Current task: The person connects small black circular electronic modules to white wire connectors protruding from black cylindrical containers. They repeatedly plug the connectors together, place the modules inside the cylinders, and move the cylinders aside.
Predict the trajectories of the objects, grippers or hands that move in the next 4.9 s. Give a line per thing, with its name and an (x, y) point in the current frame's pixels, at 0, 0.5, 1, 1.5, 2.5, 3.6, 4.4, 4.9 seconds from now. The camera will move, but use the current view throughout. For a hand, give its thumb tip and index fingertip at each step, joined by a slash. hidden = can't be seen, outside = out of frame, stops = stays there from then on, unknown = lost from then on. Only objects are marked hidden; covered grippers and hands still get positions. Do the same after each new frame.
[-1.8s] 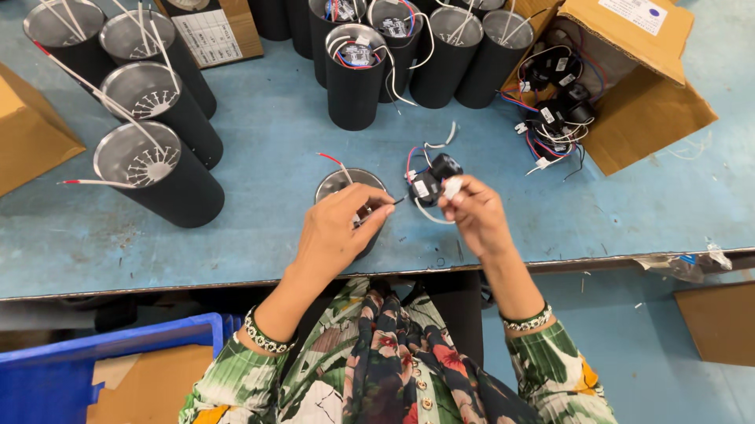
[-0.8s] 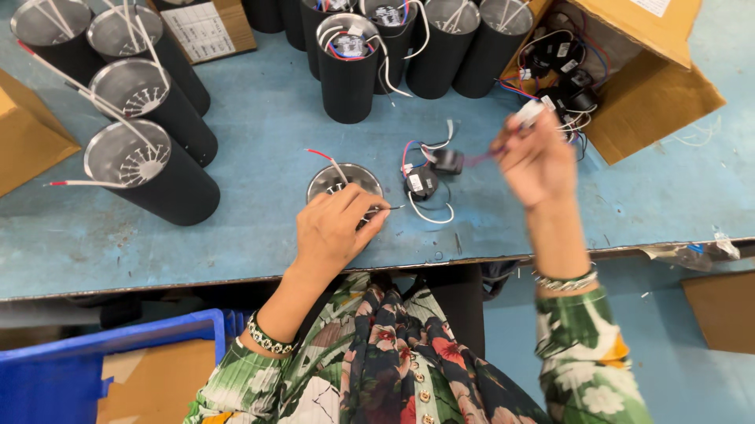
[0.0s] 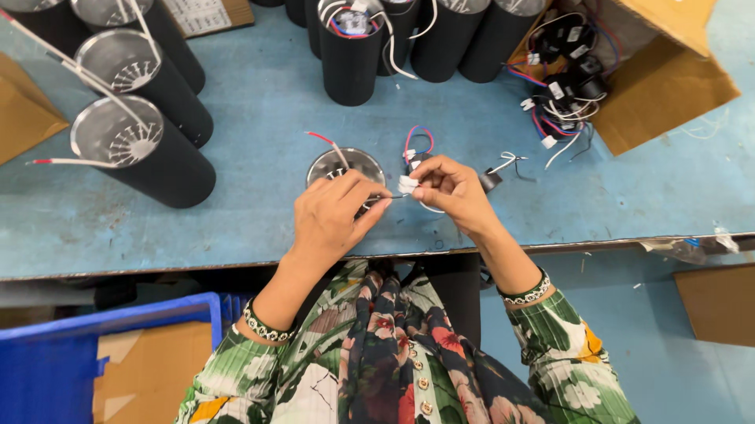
round black electronic module with wires: (488, 180) (489, 183) (487, 180) (486, 184) (477, 186) (474, 187) (481, 180) (481, 177)
left hand: (388, 201)/(381, 195) (389, 203)/(385, 195) (391, 200)/(384, 195) (388, 205)/(381, 199) (388, 204)/(375, 198) (391, 207)/(378, 201) (358, 158)/(366, 146) (401, 201)/(392, 196)
right hand: (415, 193)/(415, 176) (419, 208)/(414, 193) (417, 193)/(407, 183) (409, 208)/(405, 187) (400, 204)/(405, 190) (400, 206)/(405, 195) (418, 196)/(412, 185) (426, 209)/(429, 196)

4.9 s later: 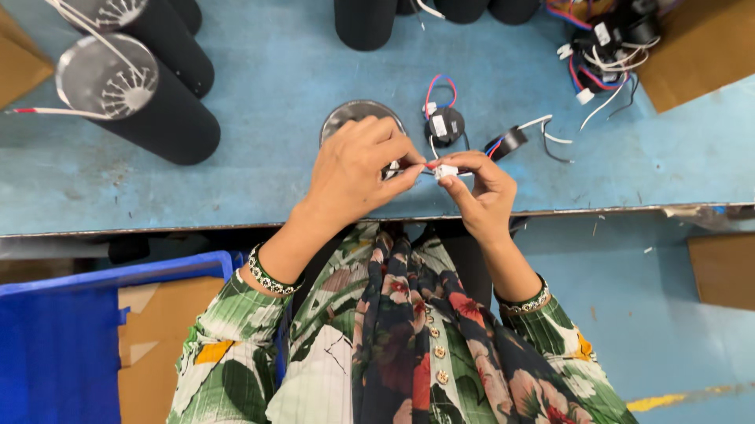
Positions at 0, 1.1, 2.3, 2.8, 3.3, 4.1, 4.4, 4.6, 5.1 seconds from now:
round black electronic module with wires: (506, 144) (519, 148) (531, 204) (545, 172) (473, 216) (426, 170) (410, 165) (394, 159) (366, 144)
left hand: (417, 170)/(408, 164) (426, 174)/(425, 161) (532, 176)/(566, 157) (478, 193)/(470, 184) (508, 216)/(507, 196) (410, 138)/(432, 121) (393, 130)/(417, 109) (379, 146)/(395, 106) (378, 181)/(372, 103)
right hand: (442, 178)/(446, 164) (442, 187)/(449, 160) (572, 186)/(538, 161) (574, 184)/(538, 142) (498, 175)/(466, 157) (420, 215)/(463, 93) (401, 202)/(446, 96) (383, 191)/(415, 109) (375, 168)/(395, 107)

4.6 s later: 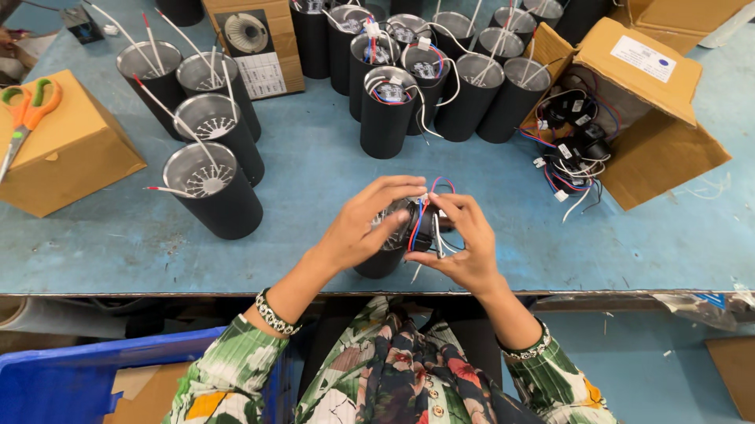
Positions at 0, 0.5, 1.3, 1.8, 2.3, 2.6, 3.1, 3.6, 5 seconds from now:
round black electronic module with wires: (416, 228) (395, 218) (388, 223) (379, 230) (377, 228) (377, 229) (372, 223) (378, 229) (382, 230)
left hand: (406, 218)/(419, 190) (404, 246)/(403, 188) (379, 247)/(397, 212) (374, 229)/(378, 191) (365, 219)/(366, 197) (369, 215)/(367, 195) (363, 204)/(360, 197) (363, 211)/(365, 208) (360, 262)/(362, 223)
right hand: (406, 256)/(432, 194) (400, 238)/(418, 192) (423, 245)/(416, 221) (396, 258)/(397, 224) (391, 258)/(398, 229) (392, 260)/(398, 226) (386, 261)/(384, 200) (386, 264)/(381, 212) (400, 268)/(402, 236)

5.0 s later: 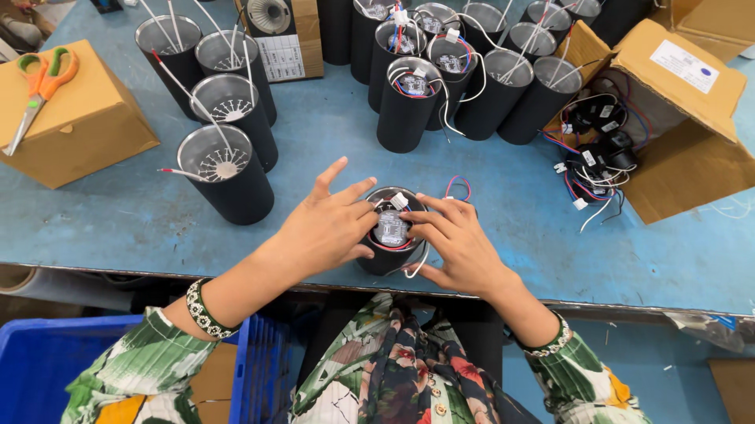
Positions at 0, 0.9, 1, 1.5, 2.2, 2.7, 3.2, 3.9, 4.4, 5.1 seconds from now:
left hand: (365, 257)/(370, 217) (368, 260)/(389, 224) (364, 259)/(382, 218) (360, 256)/(376, 194) (358, 259)/(359, 202) (367, 260)/(362, 210) (371, 271)/(379, 203) (369, 251)/(381, 167) (370, 245)/(404, 218) (379, 220)/(388, 210)
right hand: (406, 267)/(411, 234) (403, 264)/(411, 235) (404, 261)/(412, 231) (417, 262)/(428, 199) (384, 269)/(385, 202) (399, 257)/(402, 222) (398, 261)/(404, 228) (556, 293)/(665, 250) (465, 265)/(502, 229) (413, 199)/(402, 184)

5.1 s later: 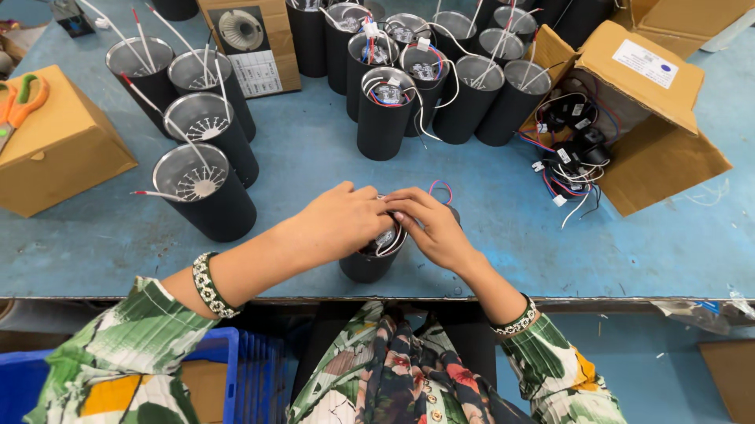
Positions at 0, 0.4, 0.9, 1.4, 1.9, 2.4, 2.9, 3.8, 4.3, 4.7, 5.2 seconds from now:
black cylindrical container: (370, 243) (370, 243) (370, 243) (368, 232) (307, 114) (314, 87) stops
black cylindrical container: (204, 192) (204, 192) (204, 192) (204, 192) (204, 192) (204, 192) (204, 192) (204, 192) (369, 234) (392, 235) (387, 232)
round black electronic module with wires: (382, 238) (383, 243) (379, 238) (368, 221) (303, 91) (314, 67) stops
round black electronic module with wires: (452, 216) (452, 216) (452, 216) (452, 216) (452, 216) (452, 216) (452, 216) (452, 216) (452, 216) (443, 226) (468, 240)
left hand: (368, 237)/(376, 227) (370, 244)/(371, 227) (373, 253)/(377, 215) (377, 265)/(343, 194) (330, 120)/(279, 81) (331, 51)/(288, 34) (250, 205)/(233, 170) (247, 213)/(223, 181) (370, 266)/(376, 250) (409, 263)/(413, 248) (409, 258)/(409, 242)
right hand: (398, 215)/(387, 201) (390, 223)/(386, 204) (387, 224)/(383, 204) (418, 252)/(414, 247) (398, 266)/(396, 260) (405, 262)/(402, 257) (401, 268)/(398, 264) (439, 267)/(439, 259) (456, 211)/(473, 196) (425, 192)/(425, 193) (516, 188)/(489, 204)

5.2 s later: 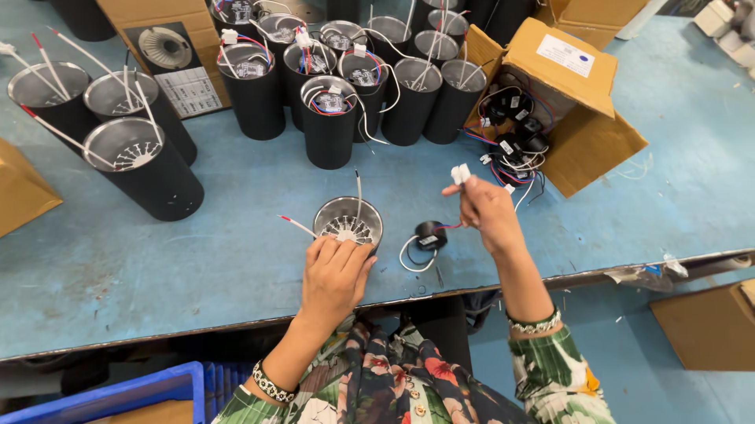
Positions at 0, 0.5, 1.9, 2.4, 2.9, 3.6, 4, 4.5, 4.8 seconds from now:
round black electronic module with wires: (429, 234) (399, 286) (405, 283) (402, 281) (397, 279) (393, 278) (395, 275) stops
left hand: (373, 259)/(371, 243) (379, 263)/(377, 243) (379, 239)/(376, 233) (376, 247)/(371, 240) (376, 249)/(369, 244) (371, 233)/(366, 217) (359, 186)/(364, 183) (388, 234)/(386, 227) (387, 236)/(384, 230)
right hand: (471, 177)/(448, 195) (393, 259)/(390, 249) (407, 240)/(400, 245) (393, 251)/(395, 244) (392, 251)/(395, 246) (401, 227)/(392, 236) (413, 218)/(401, 228) (407, 231)/(403, 228) (408, 238)/(407, 233)

